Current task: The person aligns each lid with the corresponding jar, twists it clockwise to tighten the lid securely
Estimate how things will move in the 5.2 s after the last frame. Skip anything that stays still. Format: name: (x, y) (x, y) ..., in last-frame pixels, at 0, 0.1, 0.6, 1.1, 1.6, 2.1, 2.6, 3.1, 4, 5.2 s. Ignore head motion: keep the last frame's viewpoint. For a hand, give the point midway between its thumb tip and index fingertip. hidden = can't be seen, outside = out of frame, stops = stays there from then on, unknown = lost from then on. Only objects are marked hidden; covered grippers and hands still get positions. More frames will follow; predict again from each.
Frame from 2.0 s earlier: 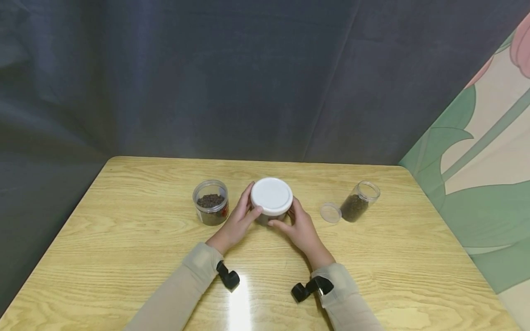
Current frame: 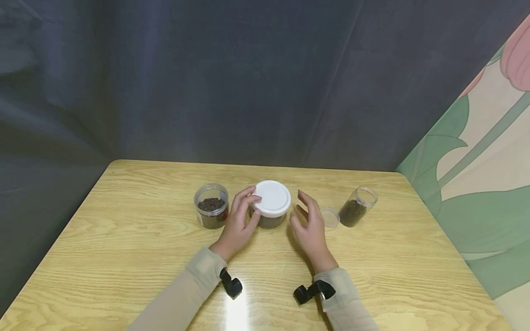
tall narrow clear jar with dark contents: (357, 208) (357, 208) (357, 208) (357, 208) (357, 208) (357, 208) (357, 207) (357, 207) (357, 206) (343, 209)
small translucent lid: (330, 218) (330, 218) (330, 218) (330, 218) (330, 218) (330, 218) (330, 218) (332, 219) (331, 221) (328, 201)
left hand: (266, 205) (266, 205) (285, 217) (321, 227) (331, 221) (328, 218) (332, 217) (339, 216) (338, 220) (337, 198)
right hand: (302, 202) (305, 201) (335, 190) (376, 186) (384, 192) (373, 200) (366, 202) (365, 203) (365, 203) (350, 208)

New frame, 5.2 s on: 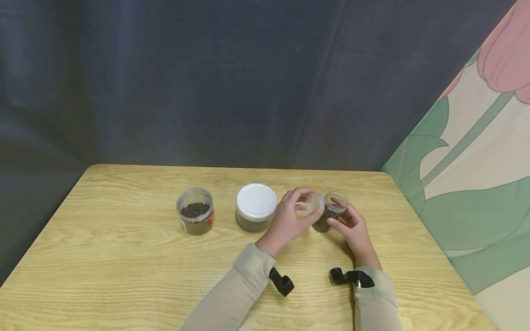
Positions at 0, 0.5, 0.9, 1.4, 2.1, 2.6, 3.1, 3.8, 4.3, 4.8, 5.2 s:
tall narrow clear jar with dark contents: (330, 211) (317, 218) stops
right hand: (337, 209) (322, 213) stops

